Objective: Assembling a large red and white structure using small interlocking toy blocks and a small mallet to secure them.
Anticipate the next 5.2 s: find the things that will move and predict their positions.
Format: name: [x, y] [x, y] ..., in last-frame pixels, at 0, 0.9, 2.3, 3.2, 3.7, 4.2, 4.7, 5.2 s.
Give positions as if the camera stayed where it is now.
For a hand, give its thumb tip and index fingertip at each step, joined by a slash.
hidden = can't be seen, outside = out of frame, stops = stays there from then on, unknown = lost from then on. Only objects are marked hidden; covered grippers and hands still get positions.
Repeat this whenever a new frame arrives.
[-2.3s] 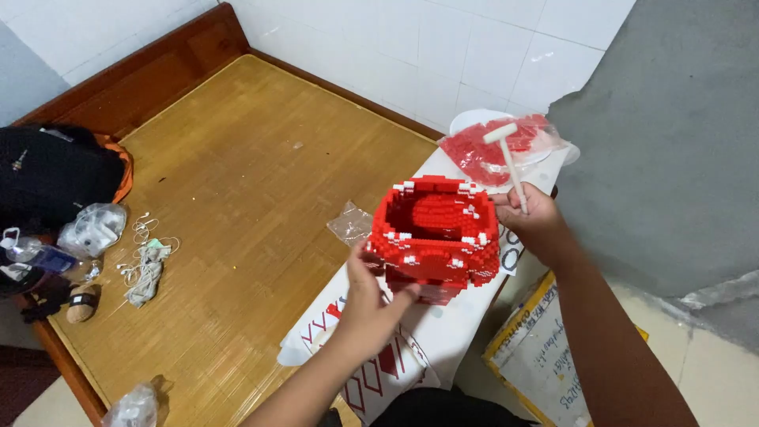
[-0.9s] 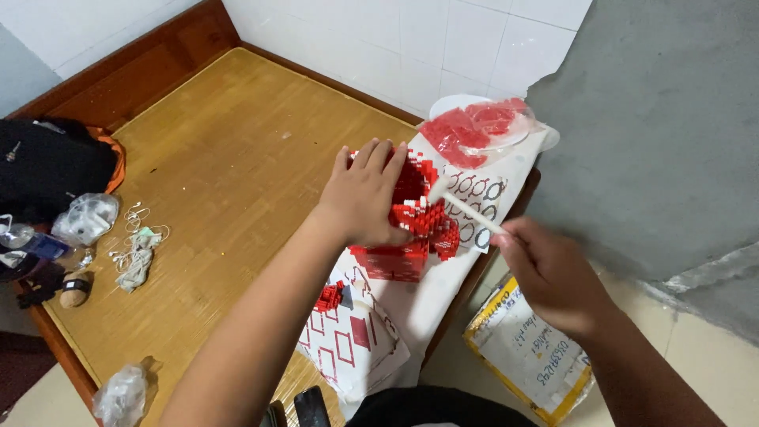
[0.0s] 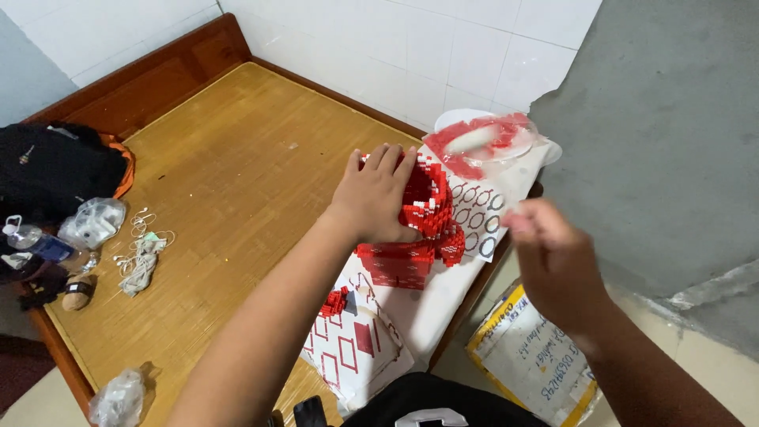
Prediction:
red and white block structure: [414, 223] [416, 227] [413, 228] [404, 230] [403, 231] [399, 230] [397, 230] [389, 227]
small white mallet: [486, 170] [488, 182] [508, 185] [482, 179] [506, 153] [463, 180] [454, 188] [436, 211]
left hand: [423, 240]/[413, 152] [422, 242]/[414, 153] [447, 246]/[412, 151] [405, 244]/[408, 164] [396, 248]/[402, 169] [398, 250]/[402, 170] [399, 256]/[404, 168] [367, 250]/[351, 149]
right hand: [515, 222]/[504, 225] [506, 236]/[499, 242] [546, 236]/[526, 252] [525, 224]/[508, 239] [511, 213]/[499, 219] [499, 229]/[481, 238] [491, 233]/[477, 245] [455, 251]/[447, 278]

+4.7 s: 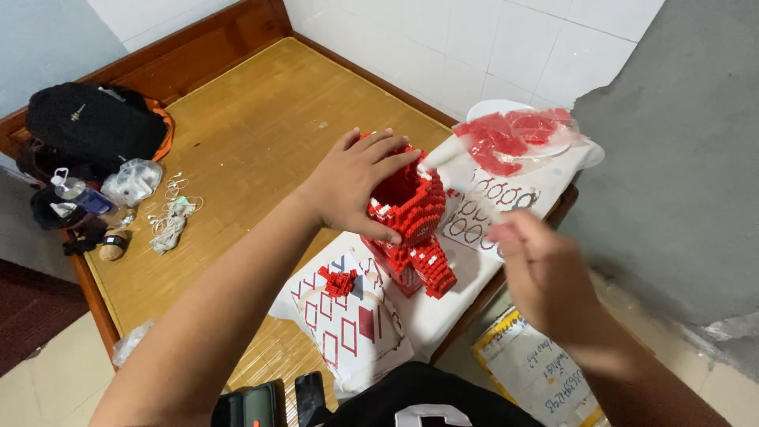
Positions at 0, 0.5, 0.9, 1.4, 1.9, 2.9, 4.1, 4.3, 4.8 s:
red and white block structure: [403, 218] [396, 214] [419, 220] [427, 229] [423, 230] [416, 235] [406, 237] [397, 239] [407, 229]
small white mallet: [467, 180] [445, 202] [501, 155] [493, 162] [540, 181] [438, 237] [476, 223] [454, 211] [471, 193]
left hand: [402, 245]/[419, 155] [372, 236]/[367, 129] [406, 234]/[372, 159] [409, 244]/[408, 209] [409, 240]/[402, 213] [402, 240]/[396, 212] [395, 252]/[386, 194] [388, 253]/[377, 170] [403, 261]/[387, 183]
right hand: [500, 232]/[485, 243] [460, 247]/[449, 274] [510, 199]/[490, 220] [512, 204]/[492, 226] [550, 253]/[527, 255] [464, 278]/[472, 278] [483, 278]/[462, 289] [460, 269]/[440, 283] [495, 251]/[479, 256]

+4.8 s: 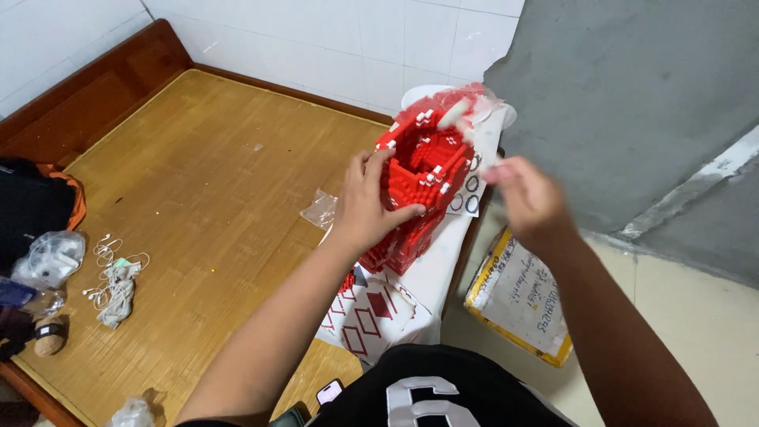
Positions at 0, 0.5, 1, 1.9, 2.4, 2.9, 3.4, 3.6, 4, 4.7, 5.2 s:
small white mallet: [468, 135] [457, 181] [466, 153] [441, 185] [445, 182] [427, 194] [511, 139] [486, 147] [486, 136] [475, 180] [469, 155]
left hand: [423, 213]/[391, 151] [420, 211]/[387, 153] [418, 213]/[385, 155] [417, 212]/[385, 154] [416, 213]/[385, 153] [416, 214]/[384, 155] [416, 216]/[384, 149] [417, 210]/[382, 137] [420, 210]/[394, 150] [425, 201]/[405, 149] [425, 204]/[404, 147]
right hand: [502, 174]/[487, 185] [489, 207]/[495, 232] [503, 193]/[495, 203] [481, 205]/[471, 222] [484, 207]/[475, 227] [464, 216]/[472, 232] [511, 175]/[488, 201] [488, 177]/[473, 201] [501, 159]/[495, 185] [497, 204]/[498, 217] [491, 204]/[502, 208]

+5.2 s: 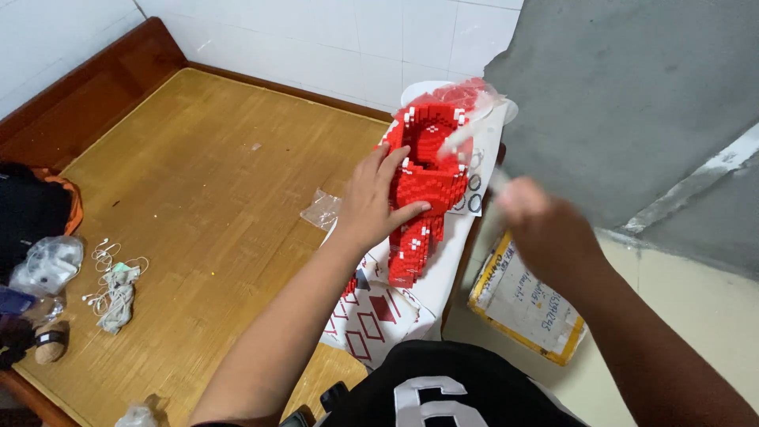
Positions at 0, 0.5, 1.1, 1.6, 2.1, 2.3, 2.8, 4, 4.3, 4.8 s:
red and white block structure: [423, 187] [424, 188] [424, 188] [424, 188] [441, 180] [436, 180] [433, 176] [426, 175] [417, 185] [409, 188]
small white mallet: [474, 157] [472, 142] [446, 176] [485, 176] [510, 172] [531, 130] [495, 162] [491, 140] [469, 152] [455, 113]
left hand: [429, 208]/[406, 149] [428, 210]/[400, 136] [428, 210]/[399, 136] [428, 211]/[398, 137] [477, 185]/[432, 100] [465, 188]/[423, 115] [456, 189]/[418, 108] [346, 122]/[352, 117] [358, 149]/[367, 151] [352, 185]/[339, 175]
right hand: [498, 208]/[509, 211] [496, 189]/[492, 194] [483, 199]/[479, 210] [508, 206]/[508, 223] [548, 203]/[531, 211] [570, 173]/[552, 174] [534, 180]/[524, 184] [482, 192]/[481, 176] [446, 212]/[462, 187] [455, 174]/[454, 150]

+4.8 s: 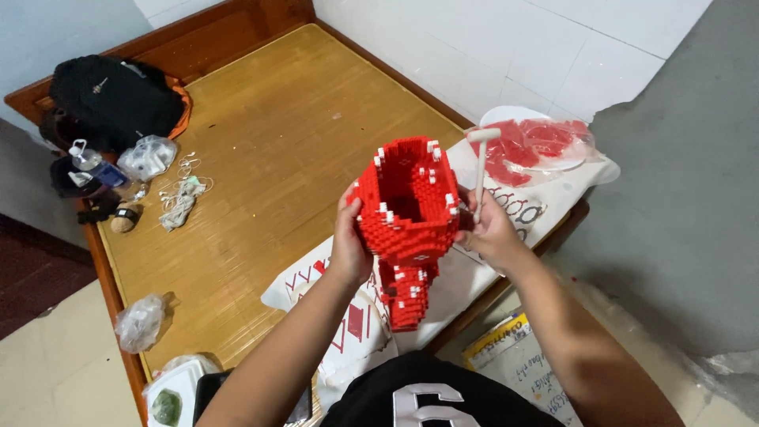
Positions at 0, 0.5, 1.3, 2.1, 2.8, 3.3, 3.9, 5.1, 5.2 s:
red and white block structure: [407, 227] [411, 223] [413, 213] [410, 215] [396, 219] [388, 216] [388, 214] [389, 212] [394, 210]
small white mallet: [482, 168] [506, 176] [506, 154] [488, 197] [472, 186] [428, 182] [409, 164] [410, 112] [429, 93]
left hand: [357, 199]/[356, 182] [349, 165]/[354, 161] [367, 180]/[361, 149] [395, 203]/[377, 137] [398, 213]/[376, 141] stops
right hand: [450, 235]/[470, 206] [465, 216]/[482, 216] [462, 205]/[487, 193] [515, 237]/[518, 253] [458, 237]/[461, 239] [413, 227]/[423, 229] [412, 212]/[415, 218] [418, 157]/[417, 171] [433, 144]/[425, 156]

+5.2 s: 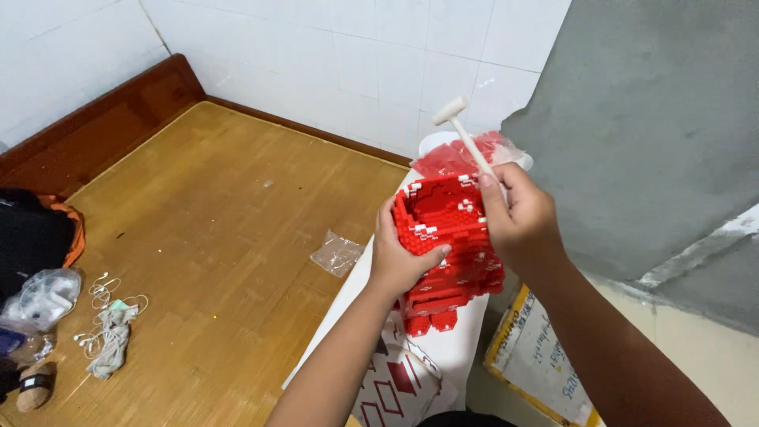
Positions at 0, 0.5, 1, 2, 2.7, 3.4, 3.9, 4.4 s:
small white mallet: [466, 139] [461, 161] [453, 147] [511, 134] [516, 144] [529, 173] [507, 173] [522, 222]
right hand: [486, 180]/[477, 191] [495, 183]/[478, 185] [482, 185]/[467, 187] [527, 182]/[514, 182] [542, 190]/[527, 190] [561, 206]/[542, 221] [544, 213]/[545, 206] [548, 251]/[535, 265]

